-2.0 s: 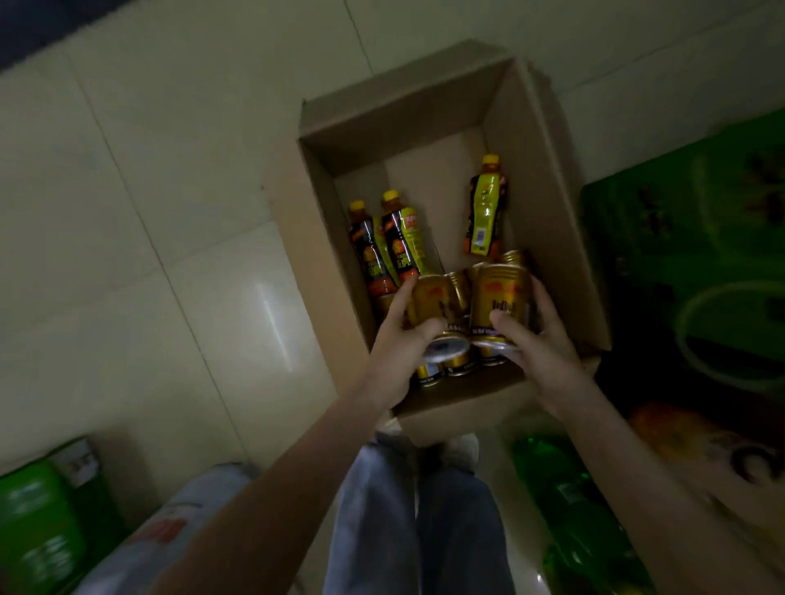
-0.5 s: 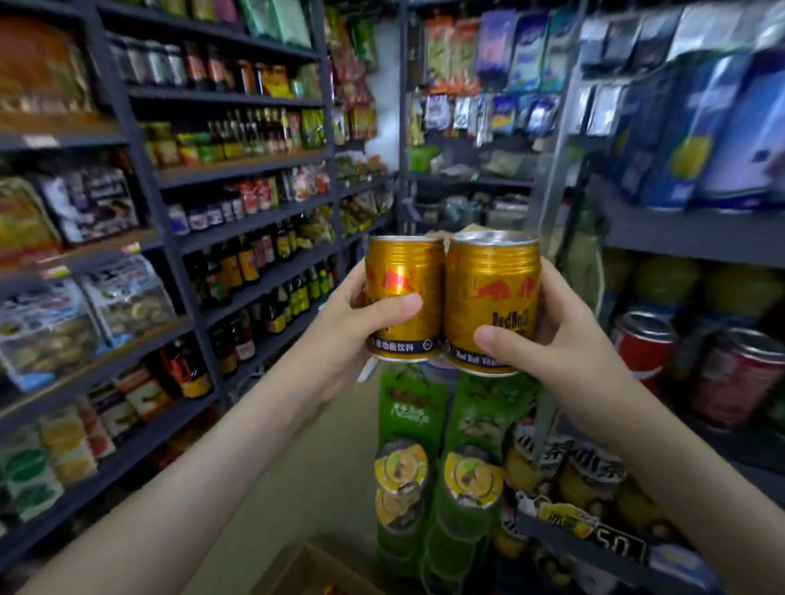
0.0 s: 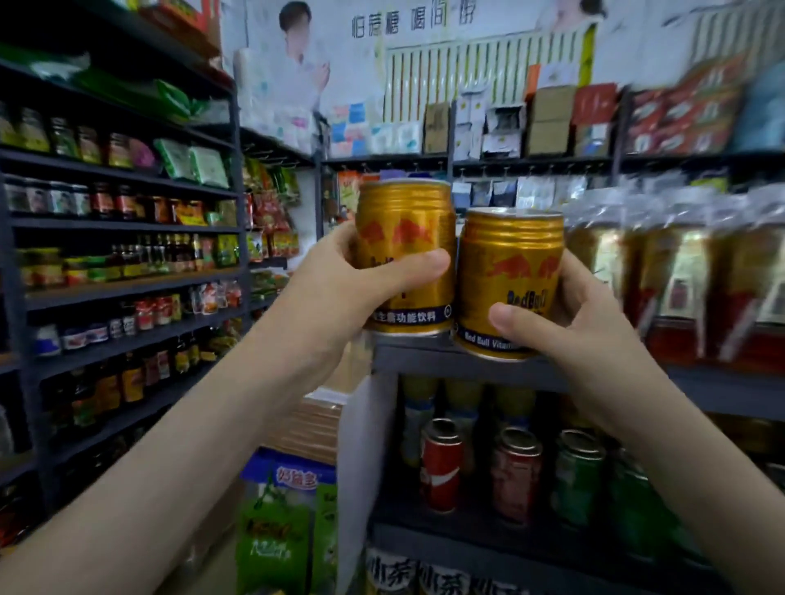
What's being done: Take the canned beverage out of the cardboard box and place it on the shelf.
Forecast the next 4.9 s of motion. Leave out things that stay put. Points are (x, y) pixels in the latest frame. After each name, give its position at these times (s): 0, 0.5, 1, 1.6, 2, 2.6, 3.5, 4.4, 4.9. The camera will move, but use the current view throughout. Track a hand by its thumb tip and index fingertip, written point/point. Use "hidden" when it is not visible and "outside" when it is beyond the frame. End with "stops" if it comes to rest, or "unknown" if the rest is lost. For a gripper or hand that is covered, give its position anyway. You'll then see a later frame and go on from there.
gold Red Bull can: (508, 283) outside outside outside outside outside outside hidden hidden
gold Red Bull can: (406, 258) (743, 260) outside outside outside outside outside hidden hidden
left hand: (451, 272)/(422, 228) outside/(751, 225) outside outside outside outside outside outside outside
right hand: (478, 328)/(498, 257) (772, 287)/(770, 247) outside outside outside outside outside outside outside

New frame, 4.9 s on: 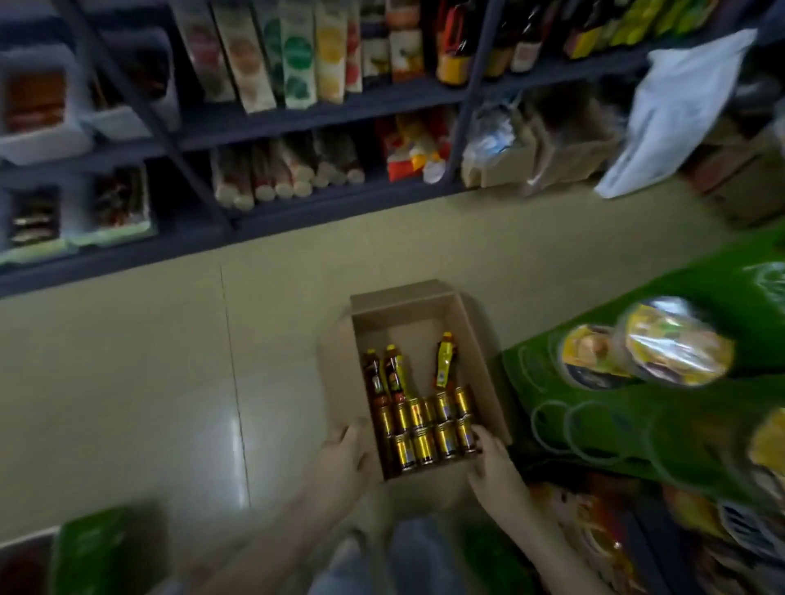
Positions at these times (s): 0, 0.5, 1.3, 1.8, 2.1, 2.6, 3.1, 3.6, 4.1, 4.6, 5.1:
gold Red Bull can: hidden (415, 407) (400, 406) (399, 424) (402, 431) (406, 421) (406, 379) (480, 368) hidden hidden hidden
gold Red Bull can: hidden hidden (432, 416) (432, 416) (433, 418) (439, 398) (440, 367) (615, 446) hidden hidden hidden
left hand: (366, 449)/(365, 413) (391, 432)/(390, 412) (411, 403)/(396, 394) (409, 414)/(395, 410) (414, 425)/(397, 417) (418, 414)/(404, 404) (416, 367)/(411, 362) (523, 393)/(501, 334) unknown
right hand: (467, 466)/(470, 422) (416, 427)/(420, 411) (394, 423)/(408, 394) (431, 438)/(441, 422) (434, 440)/(441, 424) (437, 428)/(449, 408) (446, 380)/(463, 353) (600, 383)/(596, 337) unknown

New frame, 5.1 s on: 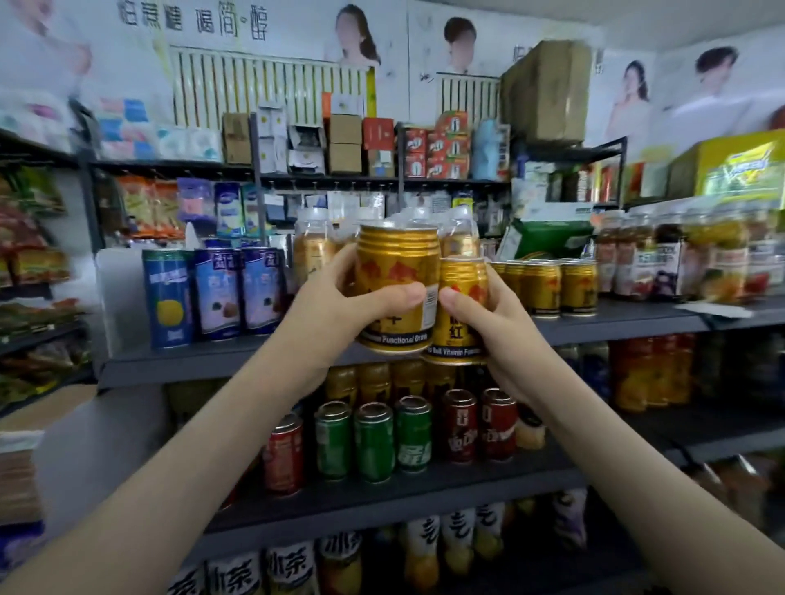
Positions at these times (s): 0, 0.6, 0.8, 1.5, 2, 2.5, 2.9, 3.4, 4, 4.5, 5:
gold Red Bull can: (397, 287) (554, 270) (562, 268) (564, 273) (580, 263) (675, 266) (642, 282) (617, 280) (627, 278) hidden hidden
gold Red Bull can: (459, 309) (631, 276) (623, 288) (613, 284) stops
left hand: (421, 296)/(407, 251) (584, 276)/(541, 250) (589, 271)/(549, 250) (588, 274)/(555, 254) (597, 280)/(570, 251) (575, 285)/(559, 248) (568, 292)/(555, 252) (596, 293)/(559, 270) (589, 283)/(563, 263) (449, 368)/(433, 344) outside
right hand: (432, 297)/(438, 265) (617, 267)/(625, 250) (609, 281)/(617, 266) (596, 256)/(613, 227) (570, 277)/(569, 261) (662, 261)/(672, 252) (631, 278)/(631, 271) (607, 296)/(598, 257) (631, 266)/(623, 238) (447, 367)/(435, 339) outside

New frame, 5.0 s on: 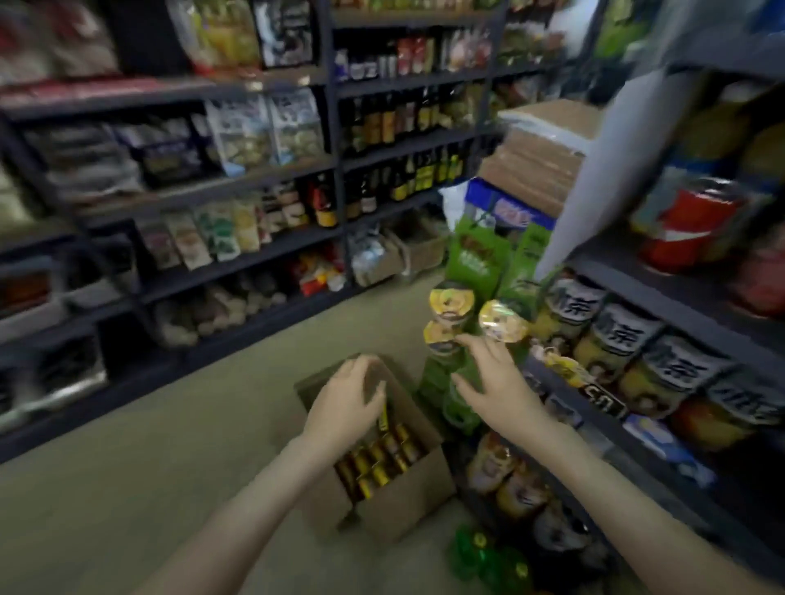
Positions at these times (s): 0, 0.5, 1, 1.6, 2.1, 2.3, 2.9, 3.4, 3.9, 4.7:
gold Red Bull can: hidden hidden (380, 475) (367, 448) (373, 453) (368, 450) (379, 347) (630, 474) outside hidden
gold Red Bull can: hidden hidden (407, 451) (407, 451) (408, 451) (403, 444) (406, 336) (742, 540) hidden hidden
left hand: (384, 381)/(381, 359) (309, 438)/(306, 427) (347, 473)/(341, 455) (367, 435)/(359, 431) (372, 437)/(359, 443) (370, 431)/(363, 438) (382, 327)/(384, 331) (678, 507)/(659, 462) unknown
right hand: (452, 370)/(452, 333) (390, 430)/(384, 411) (373, 480)/(379, 459) (361, 452)/(368, 431) (400, 464)/(417, 449) (396, 453)/(411, 441) (399, 340)/(408, 331) (730, 559)/(728, 507) unknown

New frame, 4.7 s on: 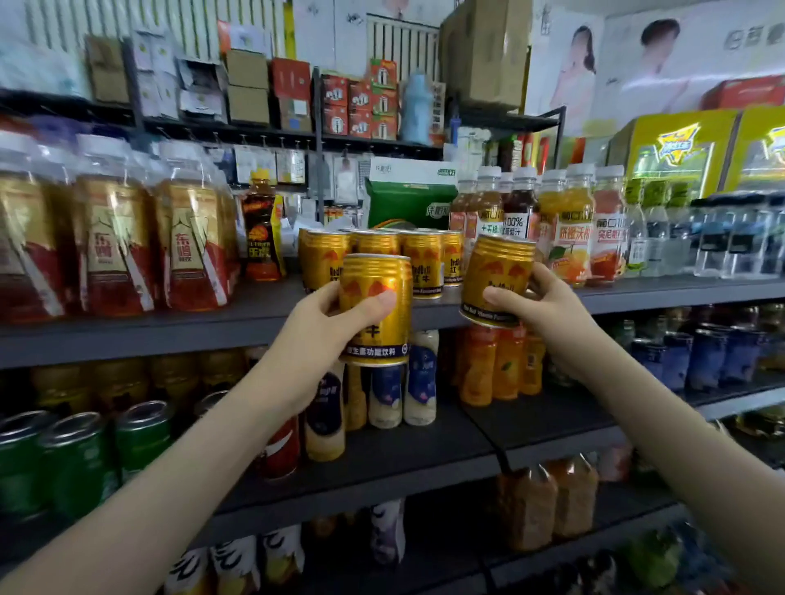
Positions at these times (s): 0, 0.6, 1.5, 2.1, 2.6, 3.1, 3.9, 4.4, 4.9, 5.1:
gold Red Bull can: (374, 309) (358, 271) (389, 239) (371, 192) (335, 198) (321, 204) (320, 201) (320, 201) hidden hidden
gold Red Bull can: (497, 281) (466, 264) (466, 263) (466, 272) (466, 272) (466, 272) (466, 272) hidden hidden hidden
left hand: (396, 297)/(390, 281) (379, 261)/(356, 244) (417, 231)/(391, 220) (394, 199)/(373, 169) (342, 257)/(319, 223) (354, 274)/(352, 215) (348, 259)/(337, 206) (184, 550)/(178, 513) unknown
right hand: (482, 290)/(496, 260) (455, 276)/(461, 256) (462, 269)/(465, 234) (371, 185)/(356, 166) (319, 187)/(330, 187) (310, 206)/(312, 167) (331, 184)/(317, 135) (173, 551)/(138, 505) outside outside

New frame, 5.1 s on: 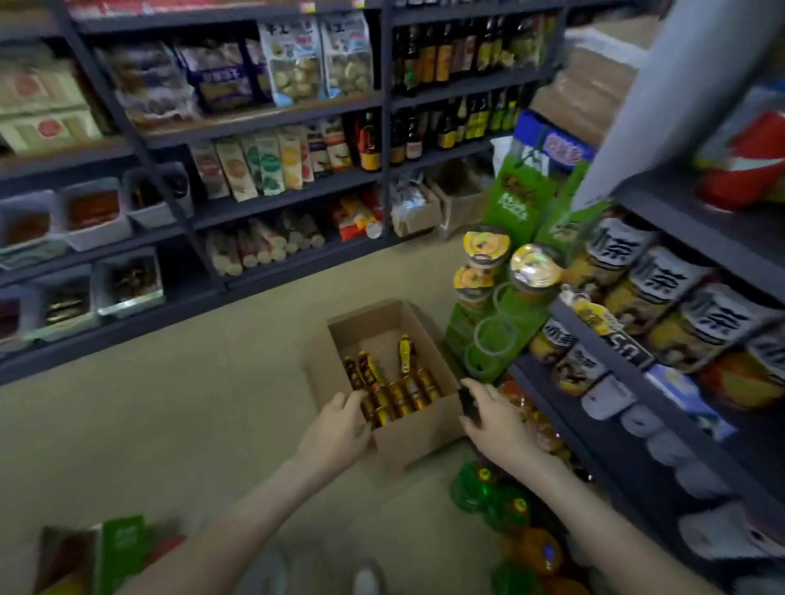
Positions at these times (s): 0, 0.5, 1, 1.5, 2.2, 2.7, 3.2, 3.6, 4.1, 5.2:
gold Red Bull can: hidden (385, 416) (385, 416) (386, 400) (374, 393) (379, 387) (379, 308) (417, 260) outside hidden
gold Red Bull can: hidden (411, 387) (411, 387) (411, 387) (411, 387) (410, 380) (407, 311) (456, 275) outside hidden
left hand: (367, 418)/(365, 386) (352, 401)/(350, 382) (357, 403)/(353, 386) (377, 401)/(376, 383) (380, 388)/(364, 384) (386, 384)/(369, 376) (384, 313)/(375, 294) (424, 270)/(416, 231) outside unknown
right hand: (460, 412)/(461, 374) (442, 412)/(442, 393) (382, 403)/(377, 390) (377, 400)/(382, 386) (406, 388)/(407, 370) (404, 383)/(409, 371) (403, 302)/(411, 296) (459, 253)/(461, 247) outside unknown

